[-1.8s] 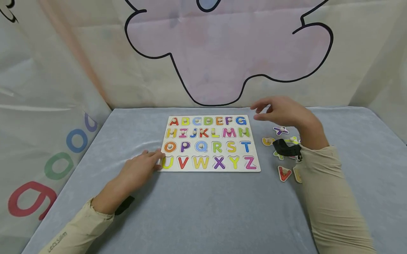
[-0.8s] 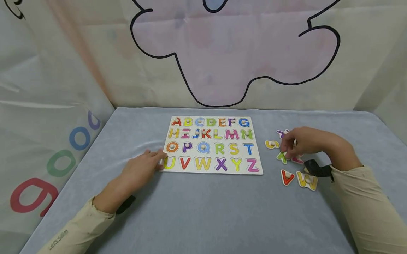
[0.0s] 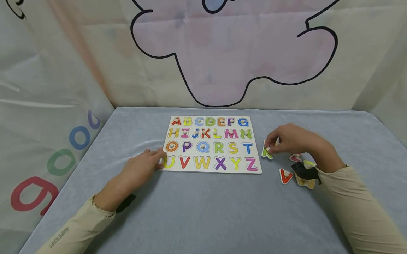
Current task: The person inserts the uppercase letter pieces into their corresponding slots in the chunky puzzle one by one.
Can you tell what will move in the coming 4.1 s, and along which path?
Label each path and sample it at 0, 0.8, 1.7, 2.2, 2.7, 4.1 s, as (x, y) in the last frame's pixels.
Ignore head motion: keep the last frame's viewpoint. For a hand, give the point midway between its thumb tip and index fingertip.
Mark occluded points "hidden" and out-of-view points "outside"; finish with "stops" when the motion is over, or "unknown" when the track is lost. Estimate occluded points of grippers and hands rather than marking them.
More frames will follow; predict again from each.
green letter R piece: (268, 152) (255, 154) (220, 148) stops
right hand: (271, 152) (258, 155) (223, 148) (219, 149) (222, 145) (269, 141)

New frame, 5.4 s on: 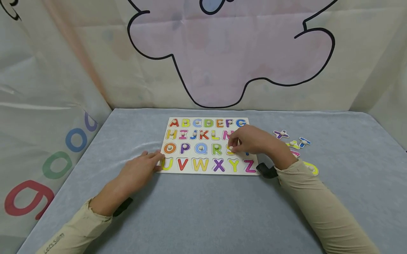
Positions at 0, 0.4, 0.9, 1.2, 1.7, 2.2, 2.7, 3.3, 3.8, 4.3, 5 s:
blue letter T piece: (304, 143) (304, 143) (304, 143) (303, 143) (299, 136) (294, 132) (281, 126) (247, 148) stops
right hand: (235, 152) (239, 149) (299, 138) (305, 144) (305, 139) (299, 132) (284, 127) (251, 147) (252, 145) (286, 133) (280, 141)

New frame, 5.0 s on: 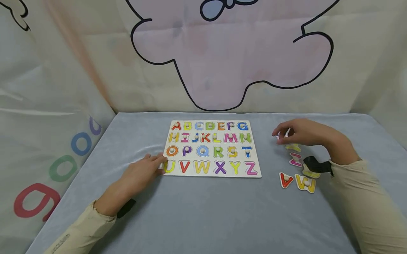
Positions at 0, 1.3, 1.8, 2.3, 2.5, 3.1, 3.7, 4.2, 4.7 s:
yellow letter U piece: (310, 171) (293, 161) (255, 167) (235, 162) (209, 161) (168, 167) stops
right hand: (280, 143) (298, 165) (260, 171) (237, 165) (212, 164) (170, 168) (190, 154) (264, 144) (290, 181)

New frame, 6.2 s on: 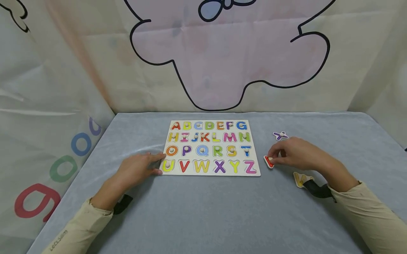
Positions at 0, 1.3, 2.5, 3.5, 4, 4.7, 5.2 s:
red letter V piece: (270, 161) (183, 166) stops
yellow-orange letter W piece: (302, 181) (302, 181) (302, 181) (303, 181) (291, 170) (278, 163) (278, 163)
right hand: (274, 163) (185, 166) (266, 167) (311, 184) (298, 173) (284, 166) (284, 167)

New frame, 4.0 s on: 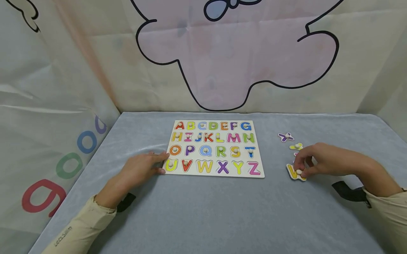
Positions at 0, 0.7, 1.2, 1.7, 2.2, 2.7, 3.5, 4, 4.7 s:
yellow-orange letter W piece: (296, 173) (283, 165) (283, 165) (283, 165) (283, 165) (254, 157) (205, 161) (204, 166) (204, 166)
right hand: (304, 175) (289, 169) (289, 169) (288, 169) (288, 168) (259, 161) (208, 162) (206, 169) (218, 151)

